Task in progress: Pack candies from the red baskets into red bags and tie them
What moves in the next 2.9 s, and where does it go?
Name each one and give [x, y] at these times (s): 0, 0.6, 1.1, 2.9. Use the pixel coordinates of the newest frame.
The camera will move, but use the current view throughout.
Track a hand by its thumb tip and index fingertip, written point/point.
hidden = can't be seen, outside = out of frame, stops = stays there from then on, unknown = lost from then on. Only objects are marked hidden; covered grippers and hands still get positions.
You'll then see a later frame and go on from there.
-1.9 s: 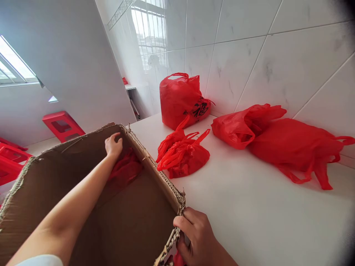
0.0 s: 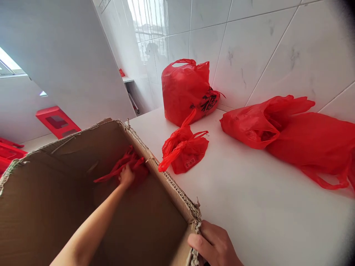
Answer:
large cardboard box: [100, 196] [98, 196] [99, 197] [88, 209]
right hand: [198, 248]/[193, 249] [197, 249]/[189, 244] [203, 258]/[190, 247] [200, 257]/[189, 247]

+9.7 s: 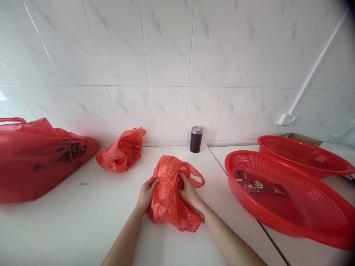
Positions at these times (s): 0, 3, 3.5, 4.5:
bundle of red plastic bags: [171, 194] [193, 151] [194, 147] [194, 147]
crumpled red plastic bag: hidden hidden [171, 145] [165, 151]
thin red plastic bag: hidden [166, 201] [168, 191] [173, 196]
left hand: [161, 179]/[162, 177] [189, 171]/[188, 164] [169, 150]/[169, 150] [163, 165]/[162, 159]
right hand: [175, 190]/[173, 175] [160, 213]/[159, 198] [161, 205]/[164, 196] [158, 209]/[161, 200]

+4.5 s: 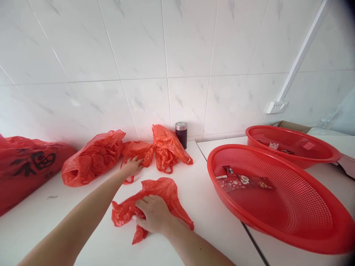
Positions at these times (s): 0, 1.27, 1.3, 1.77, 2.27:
crumpled red plastic bag: [137, 154] [109, 177] stops
thin red plastic bag: [151, 202] [140, 177] [140, 178] [163, 188] [158, 212]
left hand: [145, 167]/[144, 160] [115, 178]/[123, 182] [116, 179]/[125, 184] [107, 169]/[111, 167] [139, 204]/[143, 204]
right hand: [132, 220]/[137, 209] [160, 185]/[159, 182] [161, 185]/[159, 183] [179, 168]/[178, 175] [133, 254]/[137, 244]

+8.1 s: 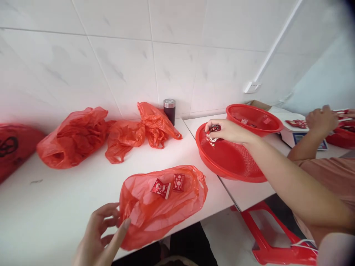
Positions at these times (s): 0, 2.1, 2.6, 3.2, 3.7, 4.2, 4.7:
thin red plastic bag: [162, 203] [146, 164] [150, 162] [125, 187] [121, 184] [135, 184] [138, 179]
right hand: [210, 137]/[209, 134] [194, 152]/[185, 150] [185, 126]/[185, 124] [113, 130]/[107, 128] [130, 154]/[129, 152] [133, 151]/[124, 149] [160, 150]/[165, 154]

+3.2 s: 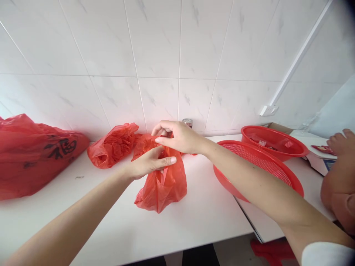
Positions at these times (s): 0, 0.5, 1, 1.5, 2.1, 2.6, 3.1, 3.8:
left hand: [177, 157]/[177, 155] [162, 151]/[164, 159] [153, 163]/[161, 161] [138, 183]/[137, 193] [157, 168]/[158, 170] [151, 172]/[152, 172] [152, 175]/[151, 174] [154, 182]/[155, 170]
right hand: [160, 139]/[155, 138] [167, 157]/[166, 156] [163, 157]/[156, 155] [180, 161]/[184, 165] [167, 174]/[172, 169] [180, 169]/[179, 169] [182, 174]/[178, 172] [175, 176]/[174, 174]

